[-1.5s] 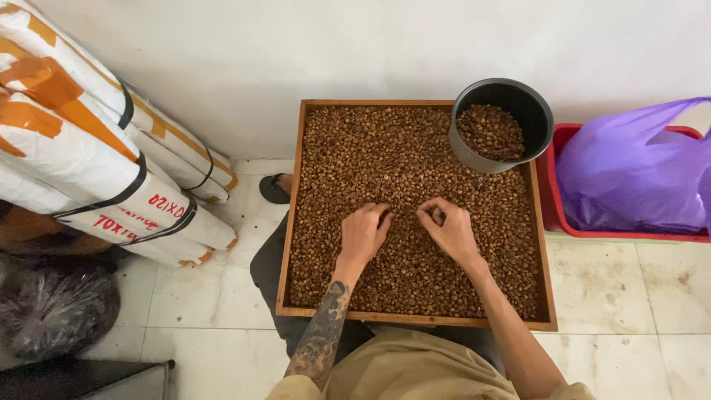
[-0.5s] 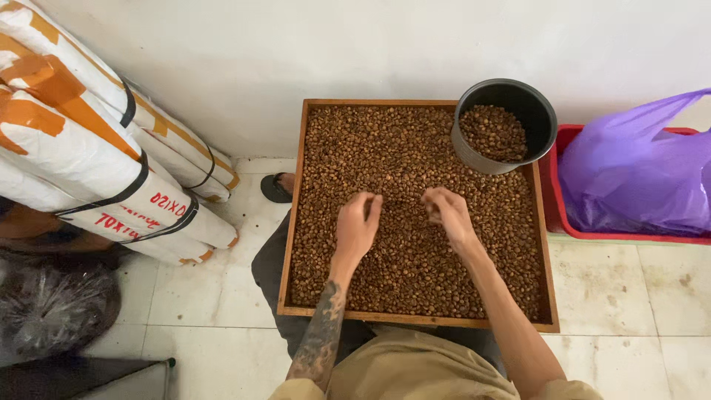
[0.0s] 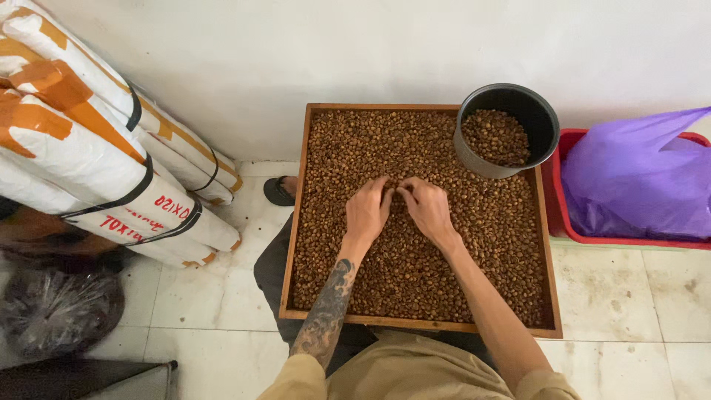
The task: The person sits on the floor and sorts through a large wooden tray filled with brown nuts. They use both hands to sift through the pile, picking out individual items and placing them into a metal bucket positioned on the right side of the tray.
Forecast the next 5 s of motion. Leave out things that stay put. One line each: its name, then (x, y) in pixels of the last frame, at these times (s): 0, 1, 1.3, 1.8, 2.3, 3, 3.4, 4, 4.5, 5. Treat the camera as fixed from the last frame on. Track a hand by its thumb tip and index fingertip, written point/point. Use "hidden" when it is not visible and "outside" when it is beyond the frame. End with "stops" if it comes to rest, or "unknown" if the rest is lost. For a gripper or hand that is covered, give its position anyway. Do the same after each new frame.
small handful of brown beans: (408, 192) (489, 141) hidden hidden hidden hidden hidden hidden hidden hidden
left hand: (390, 187)/(386, 180) (388, 205)/(361, 181) (452, 199)/(433, 161) (404, 197)/(411, 185) (372, 207)/(371, 196) (375, 208)/(375, 206) (395, 219)/(389, 213) (389, 212)/(391, 207) (385, 212)/(389, 205) (383, 209)/(387, 201)
right hand: (402, 187)/(403, 186) (479, 137)/(479, 121) (470, 203)/(466, 191) (409, 279)/(430, 224) (390, 197)/(397, 172) (431, 235)/(436, 212) (441, 217)/(442, 210) (429, 202)/(430, 199) stops

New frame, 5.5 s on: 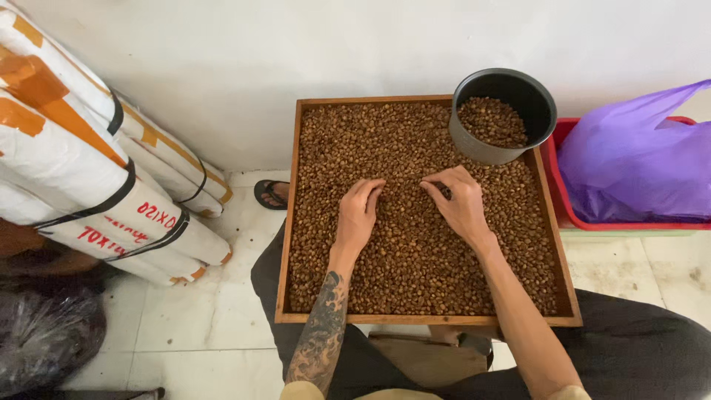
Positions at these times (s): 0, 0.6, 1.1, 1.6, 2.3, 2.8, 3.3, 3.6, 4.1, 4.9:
small handful of brown beans: hidden hidden hidden hidden (438, 193) (447, 181) (454, 183) (458, 185) (479, 182) (452, 180)
left hand: (376, 189)/(383, 181) (387, 189)/(386, 183) (385, 191)/(382, 183) (403, 201)/(397, 194) (390, 191)/(382, 187) (357, 176)/(371, 191) (403, 175)/(396, 170) (391, 165)/(391, 173) (417, 164)/(412, 173) (403, 174)/(399, 169)
right hand: (425, 182)/(424, 178) (430, 180)/(427, 176) (430, 180)/(426, 176) (440, 171)/(431, 167) (424, 188)/(420, 183) (445, 167)/(432, 170) (445, 161)/(435, 162) (439, 186)/(439, 183) (477, 164)/(466, 171) (434, 177)/(434, 175)

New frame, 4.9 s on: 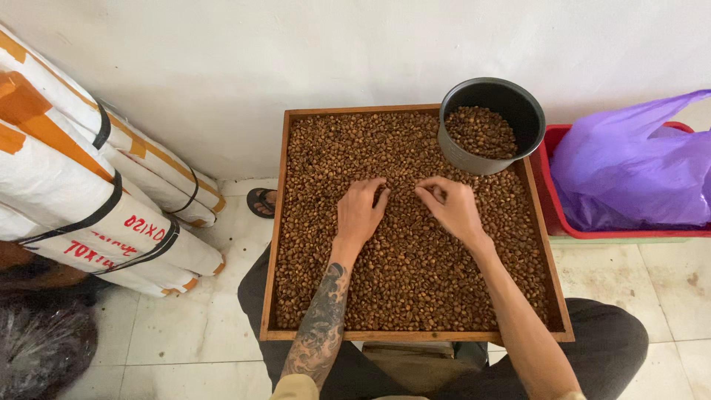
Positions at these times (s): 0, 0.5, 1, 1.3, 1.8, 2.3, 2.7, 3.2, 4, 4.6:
small handful of brown beans: (438, 193) hidden hidden hidden (413, 201) (416, 198) (418, 196) (421, 193) (404, 209) (491, 114)
left hand: (388, 188)/(384, 183) (342, 179)/(356, 188) (373, 188)/(366, 186) (342, 180)/(357, 189) (362, 188)/(356, 183) (340, 177)/(352, 200) (383, 209)/(375, 202) (373, 189)/(373, 190) (395, 198)/(407, 203) (376, 189)/(379, 182)
right hand: (419, 191)/(419, 188) (421, 174)/(410, 180) (403, 187)/(406, 190) (421, 177)/(413, 188) (393, 199)/(397, 198) (427, 167)/(411, 188) (394, 186)/(398, 179) (404, 188)/(402, 190) (406, 175)/(381, 199) (492, 102)/(484, 110)

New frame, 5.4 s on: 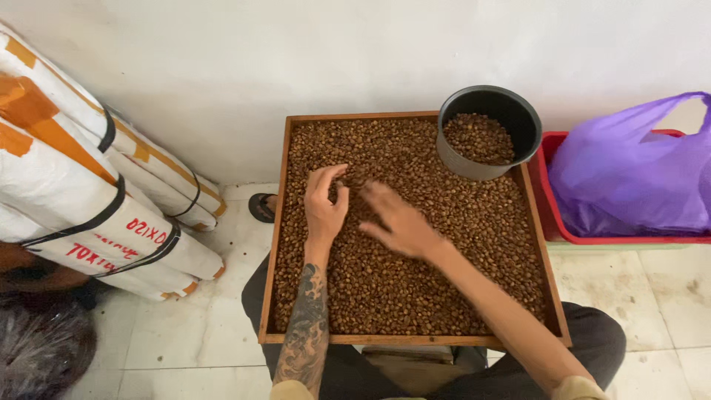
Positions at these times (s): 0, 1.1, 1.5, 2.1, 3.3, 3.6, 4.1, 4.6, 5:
small handful of brown beans: hidden hidden hidden (433, 202) hidden hidden (402, 192) (395, 193) (390, 193)
left hand: (339, 185)/(346, 166) (369, 194)/(373, 190) (368, 187)/(371, 190) (365, 188)/(375, 182) (365, 199)/(358, 188) (354, 190)/(359, 191) (361, 196)/(355, 192) (328, 183)/(344, 191) (347, 188)/(349, 187)
right hand: (359, 226)/(359, 193) (413, 230)/(413, 220) (425, 205)/(427, 200) (428, 190)/(426, 191) (397, 169)/(391, 178) (398, 176)/(398, 186) (390, 195)/(393, 194) (370, 193)/(373, 195) (373, 193)/(371, 191)

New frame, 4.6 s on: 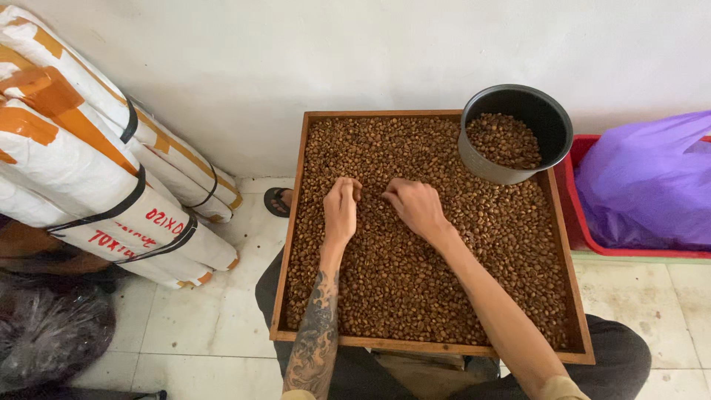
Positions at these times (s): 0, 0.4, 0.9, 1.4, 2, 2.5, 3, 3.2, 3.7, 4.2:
small handful of brown beans: (415, 194) (409, 195) (421, 190) (425, 188) (430, 186) (403, 204) (432, 185) (452, 167) (516, 124) hidden
left hand: (346, 182)/(362, 191) (366, 188)/(367, 187) (361, 187)/(362, 189) (371, 185)/(373, 186) (385, 187)/(383, 187) (418, 202)/(412, 194) (379, 182)/(381, 180) (380, 184)/(381, 180) (491, 289)/(500, 249) (394, 187)/(388, 172)
right hand: (389, 194)/(391, 195) (392, 194)/(390, 192) (414, 175)/(403, 184) (413, 179)/(406, 185) (423, 169)/(411, 178) (413, 170)/(390, 195) (413, 167)/(432, 201) (432, 152)/(448, 183) (507, 113)/(501, 118) (381, 298)/(375, 267)

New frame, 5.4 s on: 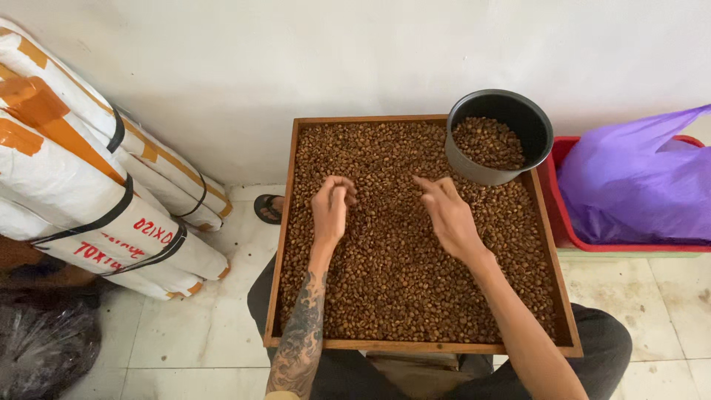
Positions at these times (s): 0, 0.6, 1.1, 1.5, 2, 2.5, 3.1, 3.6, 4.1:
small handful of brown beans: hidden (427, 210) (455, 198) (441, 207) (456, 199) (461, 202) hidden hidden (454, 199)
left hand: (342, 188)/(354, 188) (391, 205)/(389, 204) (398, 209)/(399, 205) (404, 208)/(403, 203) (405, 216)/(405, 210) (382, 197)/(389, 208) (391, 203)/(388, 193) (362, 189)/(362, 184) (369, 196)/(369, 191)
right hand: (428, 193)/(413, 179) (413, 207)/(412, 198) (440, 191)/(441, 192) (427, 202)/(425, 197) (454, 187)/(444, 189) (441, 207)/(447, 202) (450, 189)/(454, 191) (366, 248)/(365, 239) (442, 198)/(447, 198)

